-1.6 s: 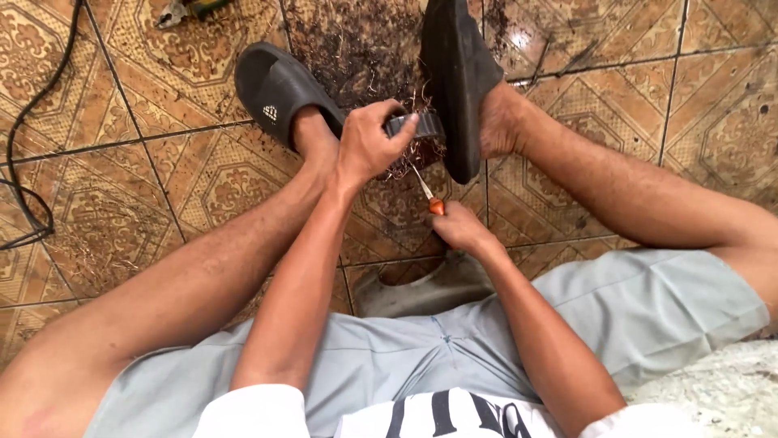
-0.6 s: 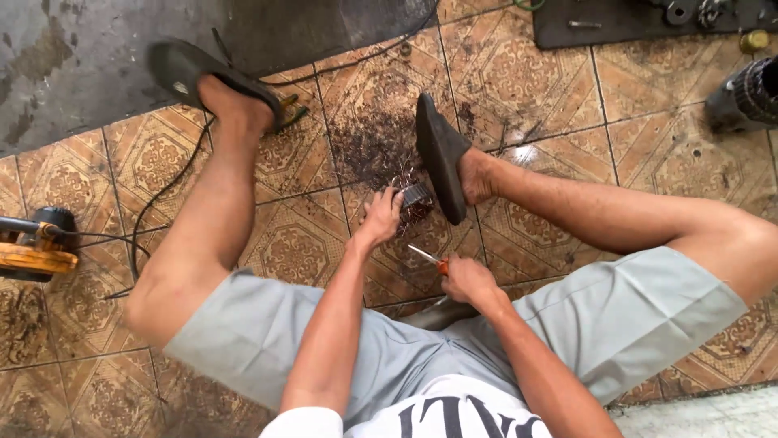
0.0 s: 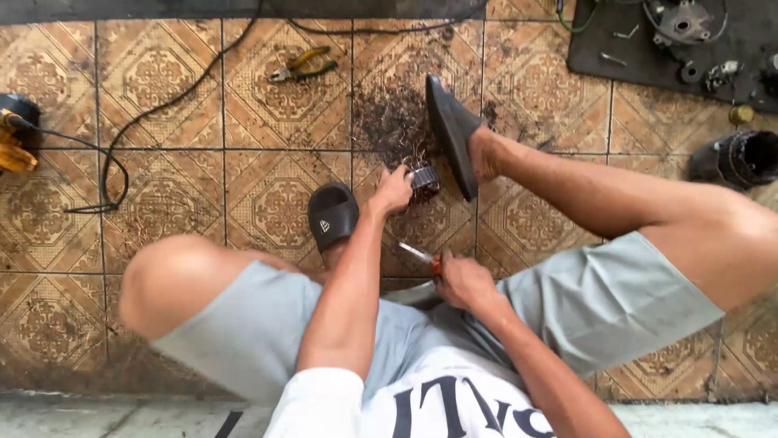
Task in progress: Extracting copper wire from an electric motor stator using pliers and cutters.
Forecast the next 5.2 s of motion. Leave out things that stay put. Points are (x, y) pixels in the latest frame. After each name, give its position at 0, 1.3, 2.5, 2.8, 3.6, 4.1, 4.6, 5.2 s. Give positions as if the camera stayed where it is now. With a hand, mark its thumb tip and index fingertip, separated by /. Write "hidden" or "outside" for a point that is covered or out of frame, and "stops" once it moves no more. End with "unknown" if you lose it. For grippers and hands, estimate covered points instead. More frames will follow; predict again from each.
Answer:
ring-shaped motor stator with copper wire: (421, 183) (410, 184) (400, 172) (406, 172) (418, 145) (418, 145) (412, 157) (387, 168)
orange-handled needle-nose pliers: (430, 260) (516, 124) (511, 128) (504, 138) (537, 158) (520, 180) (524, 171) (539, 188)
left hand: (411, 175)/(408, 169) (405, 173)/(397, 177) (388, 158)/(373, 165) (403, 169)/(383, 176) (410, 160)/(425, 170) (400, 130)/(422, 144) (379, 186)/(428, 152) (368, 206)/(385, 131)
right hand: (440, 287)/(451, 256) (544, 160)/(548, 135) (554, 169)/(548, 127) (541, 183)/(544, 134) (546, 220)/(570, 143) (549, 204)/(546, 163) (551, 197)/(547, 145) (561, 212)/(553, 157)

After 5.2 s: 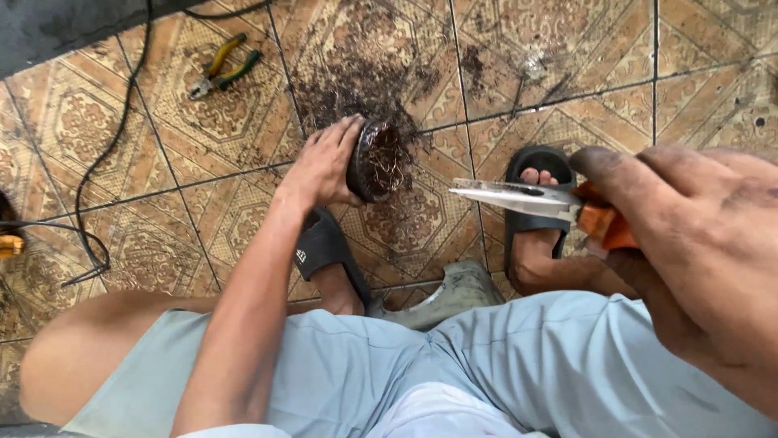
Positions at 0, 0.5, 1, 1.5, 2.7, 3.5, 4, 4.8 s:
ring-shaped motor stator with copper wire: (373, 161) (354, 159) (368, 143) (354, 137) (376, 106) (395, 106) stops
orange-handled needle-nose pliers: (571, 207) (587, 221) (584, 218) (585, 224) (592, 241) (593, 235) (589, 238) (584, 238)
left hand: (361, 213)/(359, 114) (338, 210)/(318, 121) (379, 193)/(334, 112) (360, 175)/(331, 121) (344, 104)/(325, 142) (394, 97)/(373, 100) (388, 109)/(377, 129) (377, 142)/(382, 131)
right hand: (613, 245)/(592, 152) (630, 271)/(601, 167) (613, 256)/(593, 171) (624, 269)/(599, 180) (627, 277)/(604, 195) (619, 270)/(600, 189) stops

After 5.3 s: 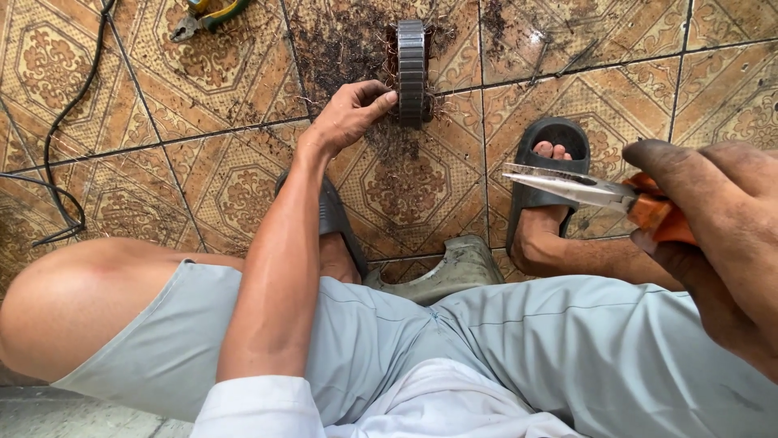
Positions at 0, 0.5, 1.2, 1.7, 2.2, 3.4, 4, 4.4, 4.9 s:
ring-shaped motor stator with copper wire: (411, 73) (409, 76) (409, 81) (410, 88) (406, 115) (412, 107) stops
orange-handled needle-nose pliers: (626, 201) (625, 200) (618, 201) (612, 206) (600, 206) (606, 213) (607, 213) (603, 213) (600, 215)
left hand: (394, 99)/(396, 100) (391, 91)/(400, 100) (387, 76)/(406, 108) (396, 80)/(407, 118) (413, 90)/(393, 140) (407, 59)/(400, 90) (394, 48)/(389, 86) stops
right hand: (660, 234)/(642, 153) (655, 239)/(642, 149) (647, 239)/(634, 151) (651, 250)/(627, 157) (646, 252)/(620, 157) (659, 256)/(633, 162) (658, 256)/(631, 167) (649, 254)/(629, 169) (640, 257)/(633, 168)

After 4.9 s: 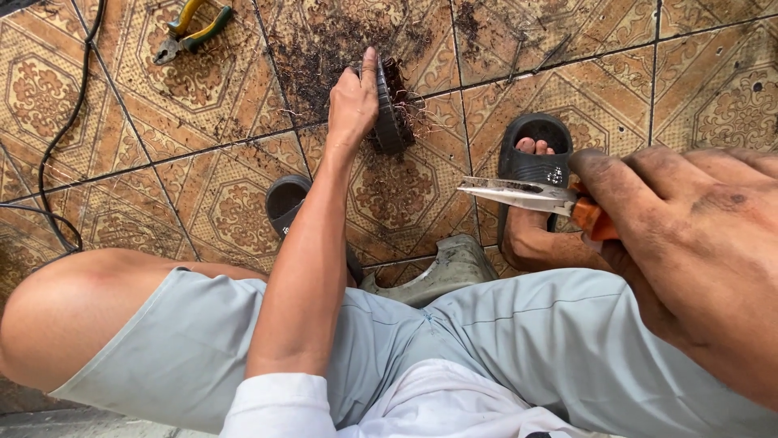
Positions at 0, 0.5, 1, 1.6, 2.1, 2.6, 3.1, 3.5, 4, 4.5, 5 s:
orange-handled needle-nose pliers: (570, 206) (567, 205) (565, 206) (565, 210) (512, 200) (438, 167) (436, 167) (437, 157) (418, 170) (426, 167) (435, 152)
left hand: (367, 54)/(370, 88) (369, 55)/(354, 76) (357, 60)/(361, 99) (367, 78)/(374, 103) (376, 83)/(385, 107) (367, 79)/(379, 114) (363, 82)/(374, 117) (374, 87)/(381, 114) (366, 90)/(378, 118) (380, 88)/(384, 118) (376, 86)/(381, 111)
right hand: (610, 244)/(597, 158) (611, 247)/(598, 165) (615, 245)/(600, 164) (591, 245)/(596, 169) (522, 226)/(553, 222) (439, 182)/(440, 184) (438, 179)/(442, 165) (434, 169)/(443, 154) (421, 187)/(427, 162) (423, 184)/(428, 168) (432, 169)/(436, 162)

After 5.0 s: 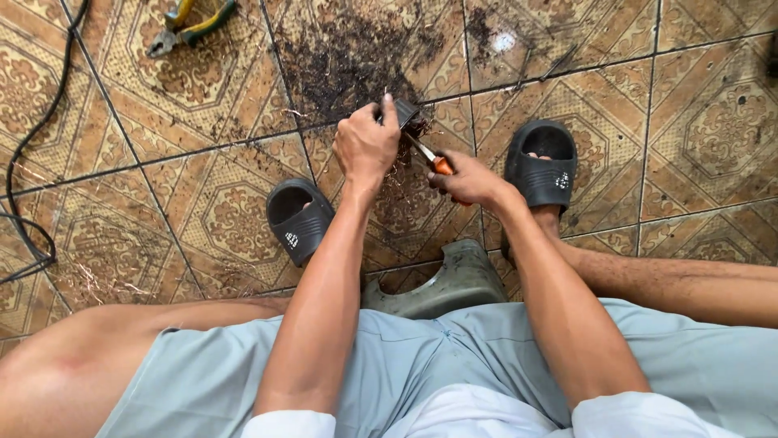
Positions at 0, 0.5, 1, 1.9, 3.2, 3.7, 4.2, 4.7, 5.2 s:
orange-handled needle-nose pliers: (435, 161) (430, 172) (430, 172) (419, 167) (419, 167) (423, 165) (425, 174) (422, 158) (420, 171)
left hand: (381, 97)/(383, 120) (381, 98)/(385, 128) (377, 98)/(381, 132) (371, 99)/(379, 132) (381, 100)/(385, 127) (381, 104)/(385, 135) (388, 107)/(390, 135) (374, 97)/(382, 125) (378, 98)/(384, 130)
right hand: (433, 179)/(435, 171) (431, 183)/(432, 176) (431, 184)/(430, 175) (432, 181)/(428, 168) (414, 185)/(414, 170) (436, 183)/(433, 164) (422, 176)/(424, 174) (436, 176)/(432, 157) (413, 182)/(412, 173)

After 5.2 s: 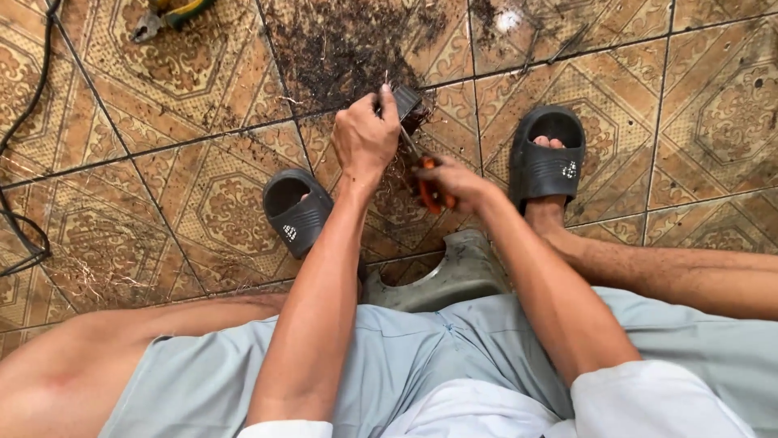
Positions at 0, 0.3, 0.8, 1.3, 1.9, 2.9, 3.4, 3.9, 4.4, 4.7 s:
ring-shaped motor stator with copper wire: (406, 107) (403, 104) (407, 102) (407, 101) (408, 103) (423, 118) (433, 111) (427, 113) (435, 111) (431, 104)
orange-handled needle-nose pliers: (422, 162) (422, 152) (418, 156) (420, 147) (415, 155) (403, 151) (411, 141) (425, 162) (412, 149) (416, 146)
left hand: (379, 87)/(385, 120) (374, 85)/(385, 116) (380, 83)/(383, 120) (380, 82)/(383, 119) (383, 79)/(391, 111) (409, 96)/(392, 121) (415, 93)/(402, 125) (412, 82)/(400, 116) (421, 81)/(407, 116) (414, 73)/(400, 111)
right hand: (415, 173)/(415, 164) (415, 175)/(420, 172) (418, 176)/(419, 173) (409, 161)/(412, 164) (410, 175)/(409, 175) (402, 175)/(410, 171) (422, 142)/(408, 160) (413, 158)/(412, 168) (403, 161)/(410, 161) (419, 168)/(420, 169)

